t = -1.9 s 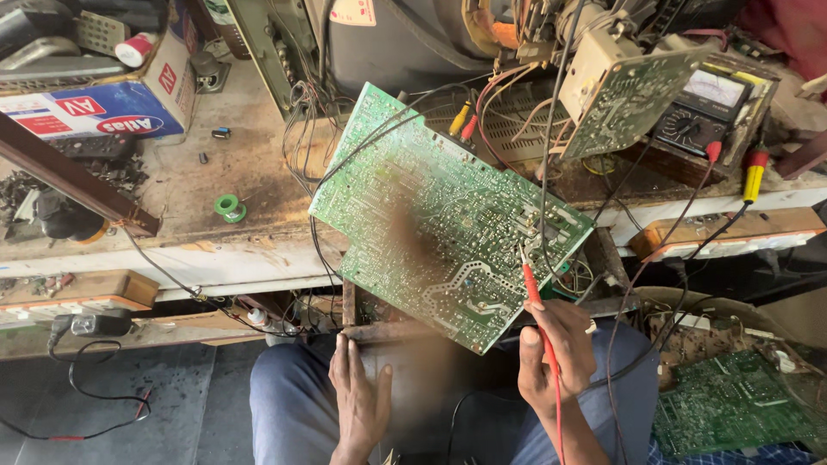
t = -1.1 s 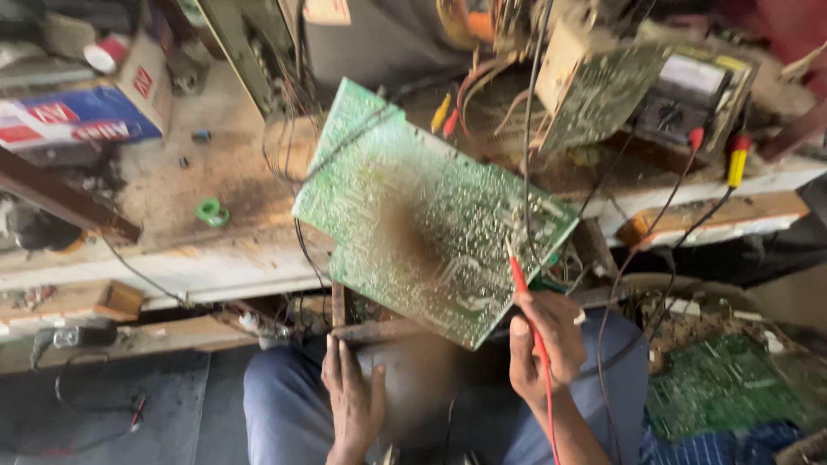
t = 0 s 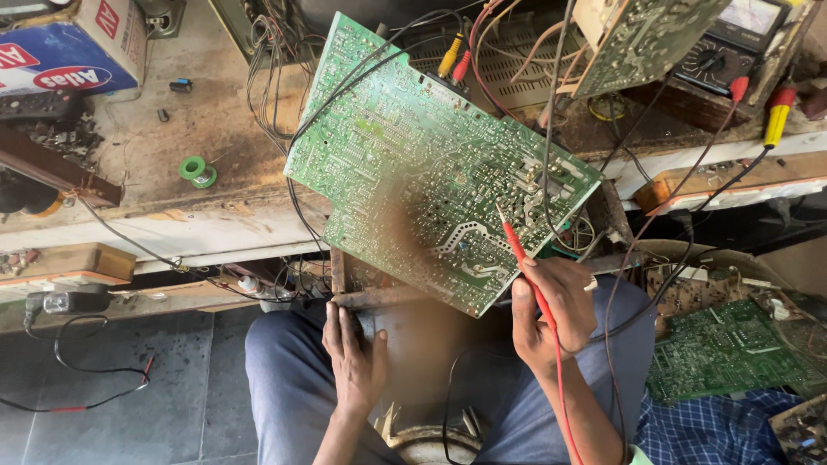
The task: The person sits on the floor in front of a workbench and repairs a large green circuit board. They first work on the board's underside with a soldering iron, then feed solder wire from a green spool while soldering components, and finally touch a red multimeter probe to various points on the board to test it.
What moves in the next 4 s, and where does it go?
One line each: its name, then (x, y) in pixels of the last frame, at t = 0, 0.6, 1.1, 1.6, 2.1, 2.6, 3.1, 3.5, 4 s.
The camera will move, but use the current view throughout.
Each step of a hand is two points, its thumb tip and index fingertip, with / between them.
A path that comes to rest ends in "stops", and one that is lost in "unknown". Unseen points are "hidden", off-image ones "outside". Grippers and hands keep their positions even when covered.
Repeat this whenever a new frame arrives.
red multimeter probe: (527, 269) (534, 261) (527, 254) (523, 252) (524, 257) stops

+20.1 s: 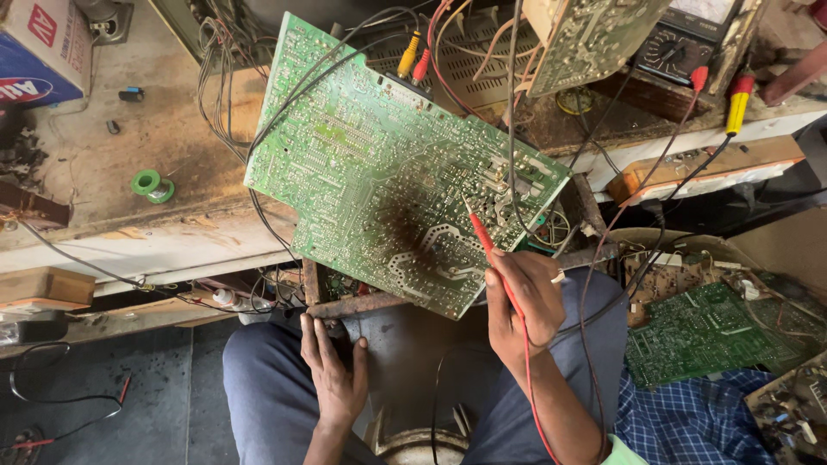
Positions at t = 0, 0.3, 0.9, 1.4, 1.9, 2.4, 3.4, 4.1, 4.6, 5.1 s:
red multimeter probe: (494, 257) (493, 260) (494, 260) (492, 261) (508, 265) (510, 268) (523, 288) (531, 289) (527, 280) (520, 280)
right hand: (488, 267)/(495, 249) (487, 267)/(496, 255) (486, 269)/(494, 256) (485, 270)/(492, 257) (501, 280)/(511, 261) (506, 286)/(514, 264) (519, 299)/(528, 283) (520, 281)/(529, 273) (513, 270)/(527, 258) (504, 267)/(513, 254)

